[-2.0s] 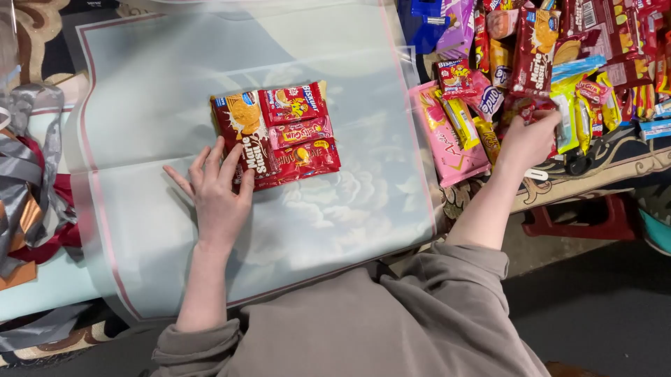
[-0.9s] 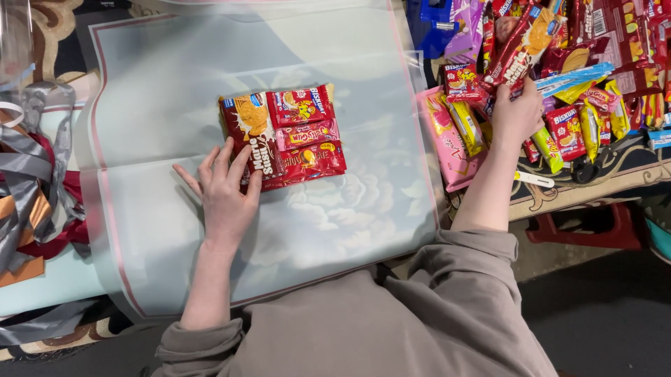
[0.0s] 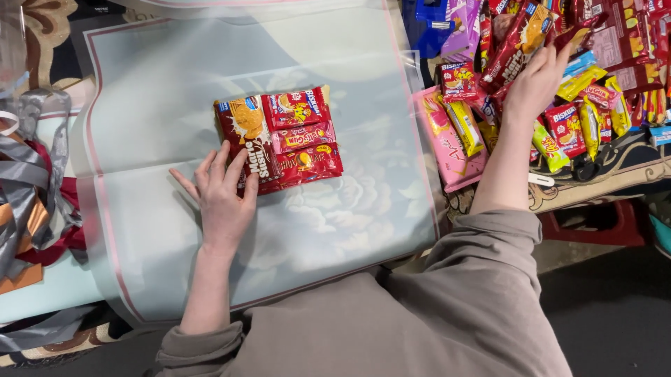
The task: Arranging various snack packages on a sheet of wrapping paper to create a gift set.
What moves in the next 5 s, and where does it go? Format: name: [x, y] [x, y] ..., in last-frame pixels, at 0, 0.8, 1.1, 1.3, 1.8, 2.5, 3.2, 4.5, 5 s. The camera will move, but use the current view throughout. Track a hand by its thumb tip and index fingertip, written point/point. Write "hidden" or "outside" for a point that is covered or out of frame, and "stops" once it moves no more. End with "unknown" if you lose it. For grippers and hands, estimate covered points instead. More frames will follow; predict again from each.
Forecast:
dark red packet with round biscuit picture: [577, 38] [502, 61] [332, 135] [297, 166] [296, 213] [291, 223] [287, 217] [301, 209] [295, 216]
left hand: [253, 174]/[246, 153] [252, 169]/[250, 152] [305, 169]/[302, 151] [296, 163]/[296, 151] [295, 210]/[299, 203] [297, 239]/[296, 242] [296, 225]/[293, 229] [294, 194]/[290, 185] [301, 201]/[297, 188]
right hand: [549, 52]/[553, 42] [497, 72]/[511, 66] [348, 163]/[340, 163] [318, 217]/[315, 195] [317, 205]/[314, 203] [317, 234]/[315, 235] [307, 228]/[299, 229] [317, 193]/[315, 182] [310, 202]/[307, 177]

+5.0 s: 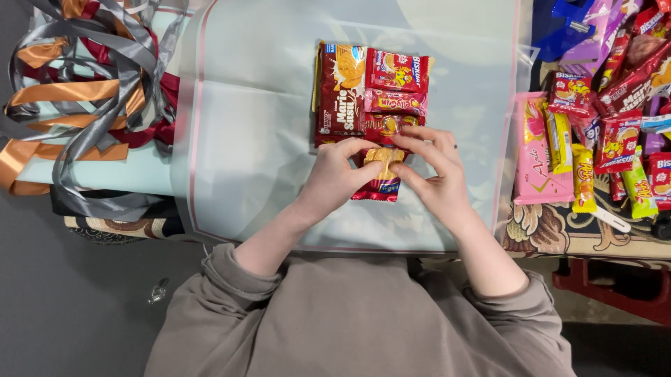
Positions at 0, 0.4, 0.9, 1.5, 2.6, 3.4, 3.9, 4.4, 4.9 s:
dark red packet with round biscuit picture: [381, 173] [384, 177] [383, 165] [393, 160] [383, 178] [374, 181] [376, 190] [382, 179] [526, 108]
left hand: [381, 163]/[379, 149] [382, 172]/[386, 156] [379, 159]/[380, 143] [393, 165]/[388, 131] [380, 151]/[365, 133] [363, 178]/[360, 158] [370, 181]/[376, 187] [376, 185]/[378, 167] [368, 158]/[353, 120]
right hand: [390, 166]/[398, 140] [439, 140]/[437, 132] [404, 220]/[398, 212] [405, 159]/[424, 138] [389, 173]/[397, 157] [381, 183]/[382, 177] [379, 191]/[383, 185] [387, 180]/[390, 170] [538, 106]/[564, 100]

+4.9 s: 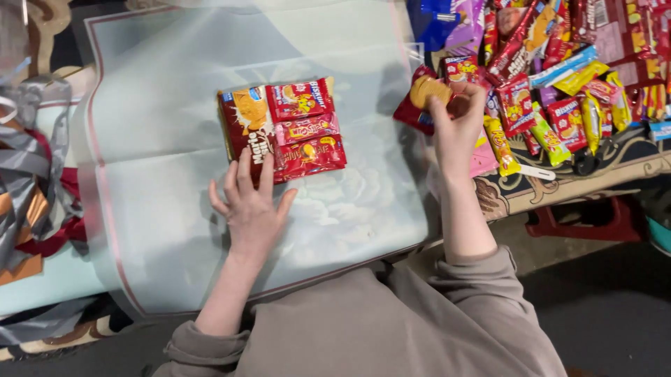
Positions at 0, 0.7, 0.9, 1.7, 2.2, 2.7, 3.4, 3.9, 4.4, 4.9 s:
dark red packet with round biscuit picture: [426, 99] [480, 57] stops
blue and white wafer roll stick: [561, 66] [561, 66] [561, 66] [561, 66] [561, 66] [577, 58] [572, 34] [578, 30] [545, 21] [592, 17]
maroon Marie Susu biscuit pack: [524, 44] [524, 44] [524, 44] [524, 44] [524, 44] [524, 44] [535, 52] [531, 52] [524, 55] [542, 60]
red Biskuat packet: [567, 124] [567, 124] [567, 124] [549, 105] [570, 127] stops
lime green snack bar: [547, 138] [543, 120] [543, 121] [541, 128] [539, 135] stops
right hand: [431, 97]/[450, 86] [536, 126]/[552, 120] [531, 127]/[532, 118] [530, 98]/[564, 88] [482, 85]/[511, 65] [556, 59]/[546, 55] [560, 47]/[584, 43] [559, 47]/[578, 40] [543, 38]/[556, 30] [567, 47]/[583, 37]

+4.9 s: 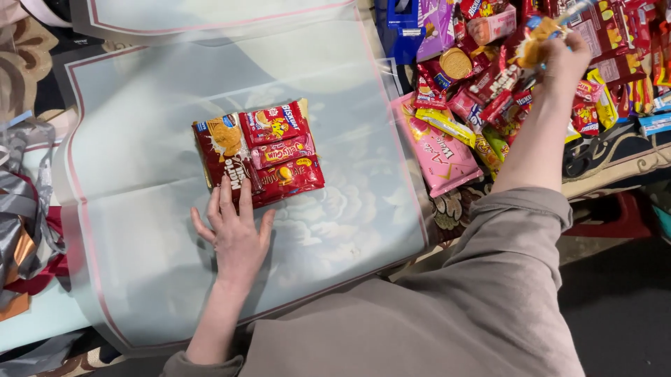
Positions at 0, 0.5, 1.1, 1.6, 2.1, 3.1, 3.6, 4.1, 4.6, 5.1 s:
blue and white wafer roll stick: [570, 15] [650, 26] [459, 118] [468, 118] [508, 85] [294, 208] [311, 199] [310, 232] [306, 231] [314, 235]
maroon Marie Susu biscuit pack: [518, 63] [570, 48] hidden hidden hidden hidden hidden hidden hidden hidden
left hand: [271, 208]/[244, 181] [273, 207]/[245, 181] [276, 209]/[249, 182] [276, 210]/[249, 183] [275, 210]/[247, 182] [256, 217]/[249, 206] [272, 228]/[271, 227] [290, 232]/[289, 217] [307, 242]/[304, 238] [315, 247]/[308, 232]
right hand: [542, 48]/[557, 37] [601, 45]/[644, 26] [476, 133]/[464, 109] [454, 123]/[467, 112] [500, 107]/[504, 90] [324, 210]/[319, 189] [342, 175]/[343, 169] [324, 220]/[321, 217] [305, 244]/[309, 243] [315, 236]/[317, 229]

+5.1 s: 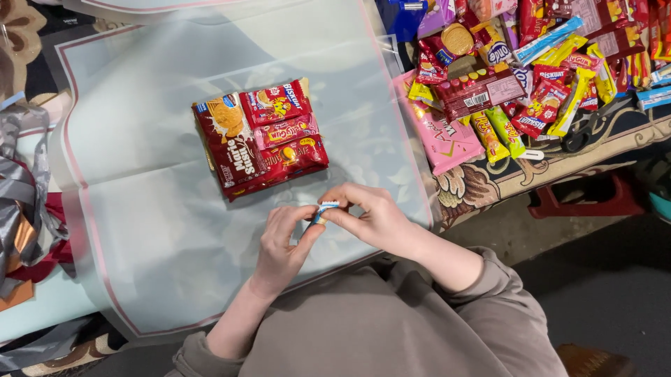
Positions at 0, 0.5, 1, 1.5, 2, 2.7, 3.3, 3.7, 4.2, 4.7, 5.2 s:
blue and white wafer roll stick: [323, 210] [316, 202] [299, 196] [288, 213] [285, 188] [290, 183] [293, 184] [291, 158] [280, 153] [299, 151] [304, 150]
left hand: [323, 224]/[315, 210] [316, 217]/[309, 197] [298, 202]/[294, 185] [275, 198]/[271, 197] [246, 182]/[241, 186] [270, 186]/[266, 183] [278, 185]/[257, 174] [267, 184]/[257, 177] [280, 181]/[274, 162] [295, 184]/[281, 159] [296, 186]/[281, 161]
right hand: [322, 213]/[325, 205] [315, 203]/[322, 185] [303, 214]/[299, 192] [287, 221]/[286, 189] [319, 193]/[319, 176] [313, 179]/[302, 173] [286, 193]/[286, 182] [291, 165]/[289, 158] [277, 156]/[276, 154] [321, 148]/[315, 143] [327, 151]/[331, 129]

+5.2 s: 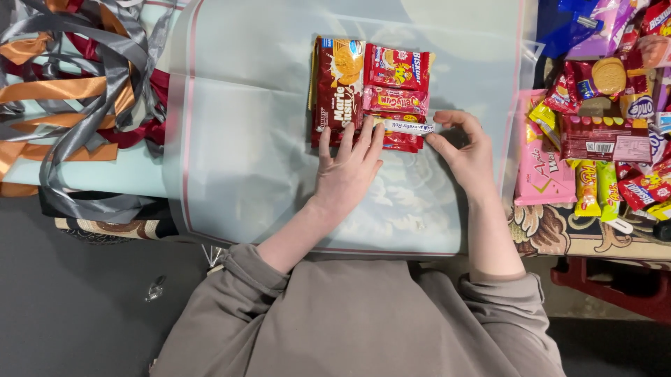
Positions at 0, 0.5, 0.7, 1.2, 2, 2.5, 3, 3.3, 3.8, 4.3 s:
blue and white wafer roll stick: [404, 127] [417, 144] [379, 135] [380, 136] [414, 125] [394, 124] stops
left hand: [378, 158]/[380, 128] [401, 161]/[396, 134] [388, 148]/[379, 147] [387, 140]/[387, 140] [356, 143]/[361, 132] [337, 134]/[343, 113] [374, 141]/[381, 124] [378, 148]/[380, 121] [384, 157]/[380, 121] [386, 160]/[381, 121]
right hand: [425, 137]/[439, 116] [424, 140]/[430, 112] [408, 149]/[432, 117] [422, 150]/[445, 137] [440, 135]/[450, 124] [423, 128]/[429, 122] [420, 127]/[428, 121] [424, 125]/[424, 92] [422, 124]/[408, 103] [424, 121]/[413, 99]

